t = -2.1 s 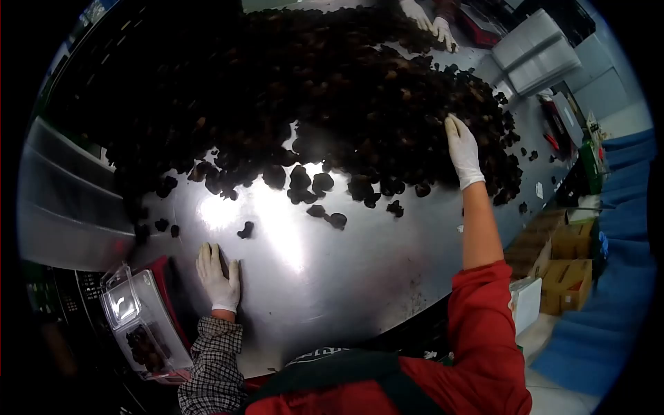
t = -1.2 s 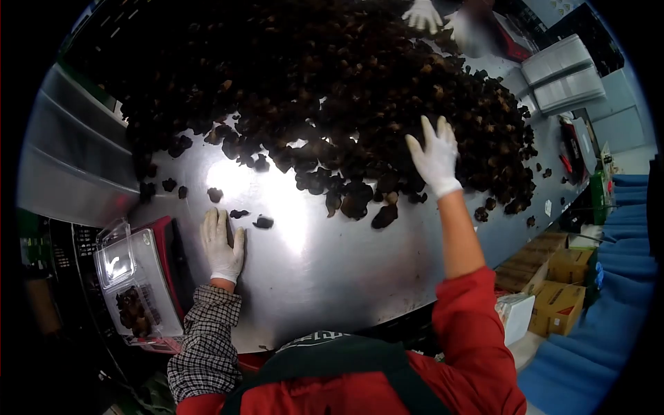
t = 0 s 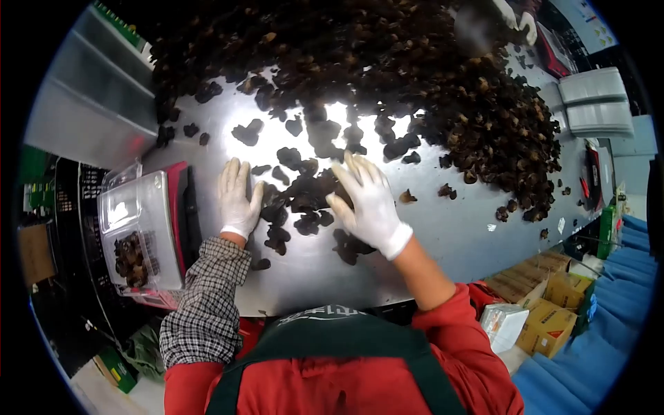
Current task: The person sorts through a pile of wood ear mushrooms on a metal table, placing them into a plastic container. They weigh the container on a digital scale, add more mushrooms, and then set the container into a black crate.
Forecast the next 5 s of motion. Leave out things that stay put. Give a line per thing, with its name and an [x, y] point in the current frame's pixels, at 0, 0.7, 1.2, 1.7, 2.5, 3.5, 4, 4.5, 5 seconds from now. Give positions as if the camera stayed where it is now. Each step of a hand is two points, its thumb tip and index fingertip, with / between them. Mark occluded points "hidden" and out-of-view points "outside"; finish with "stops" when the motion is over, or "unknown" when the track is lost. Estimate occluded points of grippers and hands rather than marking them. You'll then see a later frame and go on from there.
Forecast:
left hand: [257, 185]/[244, 164] [258, 183]/[245, 163] [256, 181]/[244, 162] [256, 182]/[246, 162] [256, 181]/[245, 161] [255, 180]/[245, 160] [256, 183]/[245, 163] [254, 185]/[238, 162] [249, 183]/[223, 162]
right hand: [332, 198]/[338, 167] [439, 201]/[443, 182] [454, 221]/[450, 197] [452, 203]/[458, 191] [435, 216]/[426, 217] [481, 295]/[485, 283] [403, 236]/[385, 210] [311, 214]/[281, 195] [307, 129]/[280, 114]

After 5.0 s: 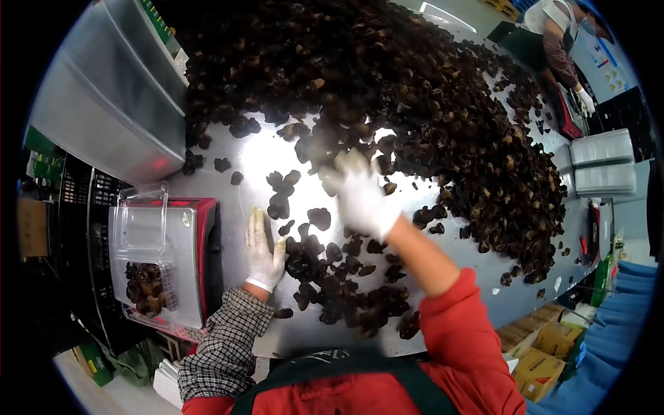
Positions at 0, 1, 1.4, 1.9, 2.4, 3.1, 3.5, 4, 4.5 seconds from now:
left hand: [284, 237]/[259, 211] [283, 239]/[250, 211] [282, 236]/[254, 209] [271, 287]/[266, 274] [296, 349]/[264, 320] [307, 344]/[295, 323] [297, 348]/[269, 316] [297, 351]/[265, 310] [294, 348]/[261, 311]
right hand: [348, 192]/[323, 172] [390, 156]/[375, 138] [350, 214]/[330, 198] [311, 323]/[289, 307] [322, 347]/[301, 336] [322, 274]/[308, 247] [321, 254]/[307, 235] [288, 214]/[273, 201] [308, 324]/[284, 314]

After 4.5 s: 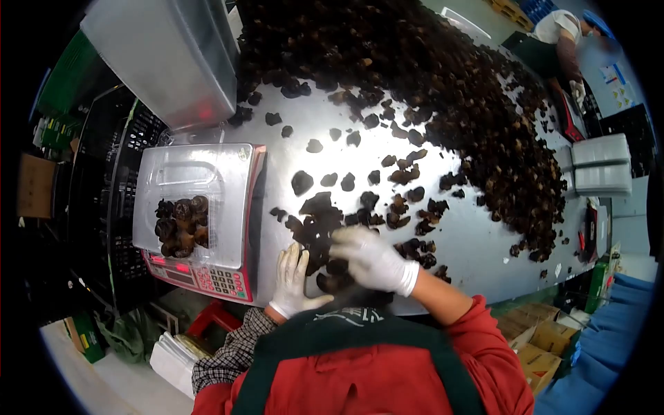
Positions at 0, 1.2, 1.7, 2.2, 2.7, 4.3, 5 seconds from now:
left hand: [330, 297]/[305, 252] [335, 306]/[328, 263] [335, 303]/[329, 258] [333, 301]/[329, 259] [333, 304]/[329, 263] [369, 274]/[369, 274] [342, 313]/[354, 269]
right hand: [354, 262]/[334, 250] [416, 282]/[451, 263] [413, 279]/[428, 264] [409, 244]/[407, 234] [463, 327]/[465, 322] [446, 361]/[454, 355] [389, 296]/[422, 270]

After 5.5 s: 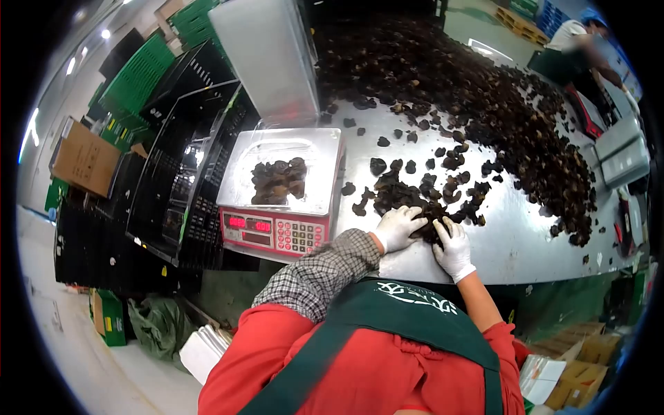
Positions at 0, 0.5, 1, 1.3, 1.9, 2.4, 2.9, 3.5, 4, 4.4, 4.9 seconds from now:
handful of wood ear mushrooms: [423, 218] [335, 164] [289, 176] [277, 181] stops
single wood ear mushroom: hidden hidden hidden hidden hidden hidden hidden hidden [422, 181] [281, 151] [285, 151]
left hand: [417, 236]/[425, 220] [327, 156]/[334, 148] [293, 184]/[283, 156] [223, 155]/[224, 144] [219, 170]/[216, 155] [279, 191]/[276, 169] [282, 187]/[276, 159] [235, 177]/[231, 155] [202, 197]/[199, 184] [203, 200]/[200, 189] [190, 177]/[187, 166]
right hand: [437, 244]/[437, 220] [439, 202]/[452, 183] [447, 241]/[458, 222] [441, 266]/[453, 247] [370, 181]/[369, 173] [299, 164]/[287, 160] [297, 154]/[297, 149] [422, 255]/[448, 229] [408, 178]/[414, 172] [263, 163]/[282, 146] [298, 127]/[301, 126]

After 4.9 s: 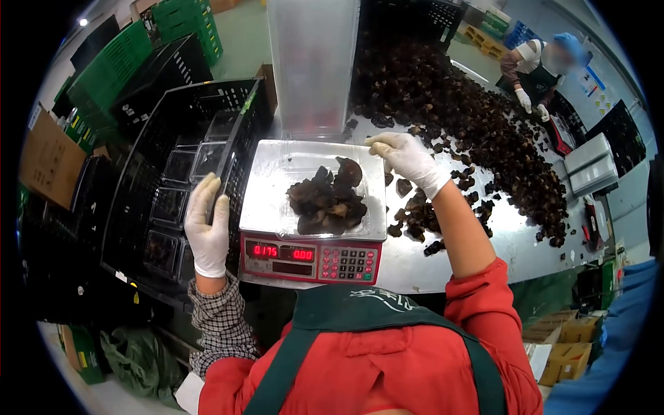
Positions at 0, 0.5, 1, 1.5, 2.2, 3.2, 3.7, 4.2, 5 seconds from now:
clear plastic clamshell container: [326, 192] [326, 192] [327, 192] [324, 204] [337, 204] [153, 169] [210, 178] hidden hidden
handful of wood ear mushrooms: [328, 204] [328, 204] [328, 204] [323, 199] [340, 205] [145, 184] hidden hidden hidden
left hand: [226, 196]/[220, 180] [315, 199]/[303, 159] [305, 208]/[293, 171] [270, 220]/[278, 219] [296, 234]/[295, 235] [103, 189]/[104, 191] [184, 211]/[187, 217] outside [336, 11]/[333, 4]
right hand: [374, 147]/[368, 145] [354, 169]/[341, 161] [366, 144]/[362, 137] [367, 204]/[358, 182] [379, 235]/[379, 227] [382, 202]/[375, 179] [448, 255]/[444, 255] [430, 257]/[430, 256] [428, 258]/[429, 258]

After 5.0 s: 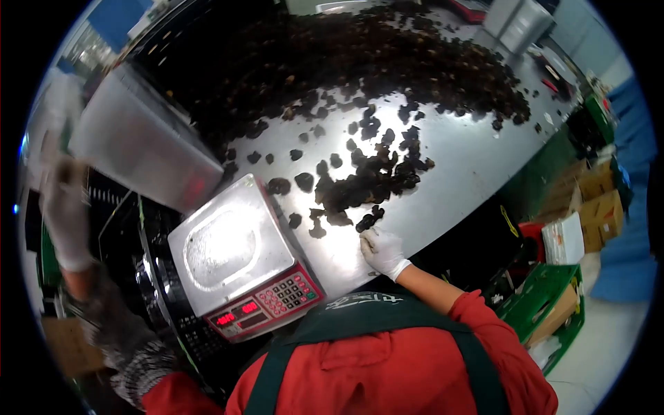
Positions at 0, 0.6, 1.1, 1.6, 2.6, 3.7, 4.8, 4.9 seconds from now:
clear plastic clamshell container: [57, 124] [221, 246] stops
left hand: [86, 164]/[82, 161] [336, 286]/[314, 268] [357, 226]/[302, 210] [373, 230]/[322, 201] [369, 229]/[323, 201] stops
right hand: [365, 239]/[365, 239] [290, 195]/[282, 186] [337, 186]/[326, 184] [360, 196]/[342, 189] [411, 136]/[404, 127] [371, 114]/[362, 109] [361, 139]/[356, 136] [370, 144]/[363, 141]

